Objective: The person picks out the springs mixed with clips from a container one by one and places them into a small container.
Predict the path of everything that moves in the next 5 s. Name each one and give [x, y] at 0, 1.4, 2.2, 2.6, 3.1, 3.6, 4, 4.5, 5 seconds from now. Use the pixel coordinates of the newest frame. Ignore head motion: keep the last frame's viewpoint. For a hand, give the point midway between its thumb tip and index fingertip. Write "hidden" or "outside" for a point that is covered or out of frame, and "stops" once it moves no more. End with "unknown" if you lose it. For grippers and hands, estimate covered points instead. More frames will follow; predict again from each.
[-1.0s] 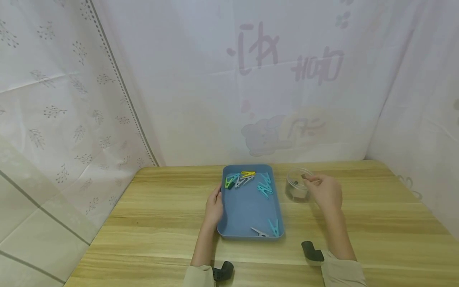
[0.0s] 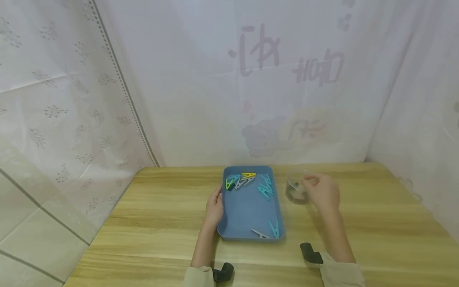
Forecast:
right hand: [313, 180] [295, 174] [284, 172] [277, 174] [270, 176] [263, 177] [261, 179] [257, 180] [253, 183]

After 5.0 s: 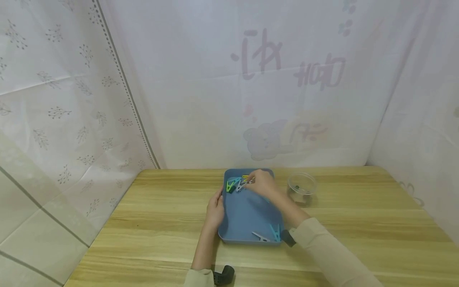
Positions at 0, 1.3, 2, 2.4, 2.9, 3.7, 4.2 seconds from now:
right hand: [254, 185] [248, 187] [245, 189] stops

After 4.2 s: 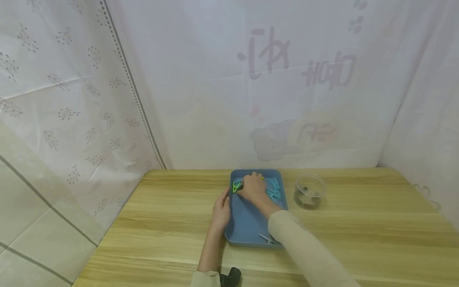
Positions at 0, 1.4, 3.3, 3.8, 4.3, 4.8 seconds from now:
dark green spring: [240, 188] [239, 184] [245, 182] [249, 181] [251, 179] [256, 180]
right hand: [248, 191] [246, 187] [252, 184] [257, 183] [258, 183] [263, 182]

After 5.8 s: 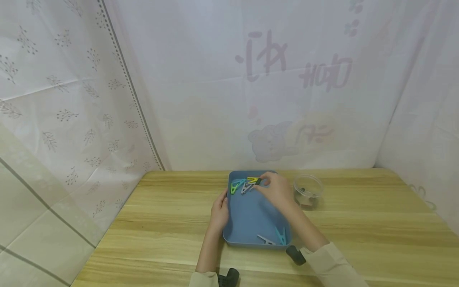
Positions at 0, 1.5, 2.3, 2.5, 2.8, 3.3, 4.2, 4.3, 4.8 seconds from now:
dark green spring: [258, 182] [273, 182] [279, 184] [281, 183] [283, 183] [289, 180] [302, 179] [303, 179] [309, 180]
right hand: [266, 184] [281, 183] [287, 184] [289, 184] [291, 183] [299, 182] [311, 179] [312, 179] [319, 181]

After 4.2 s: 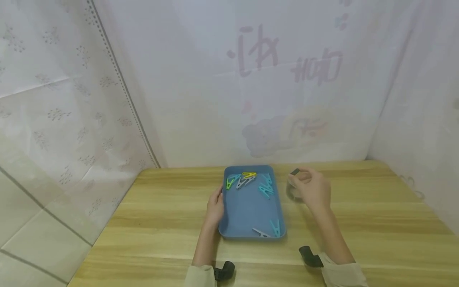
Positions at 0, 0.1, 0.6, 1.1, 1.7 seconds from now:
dark green spring: [295, 172] [296, 172] [302, 173] [306, 174] [307, 178]
right hand: [304, 173] [305, 172] [312, 174] [315, 175] [316, 178]

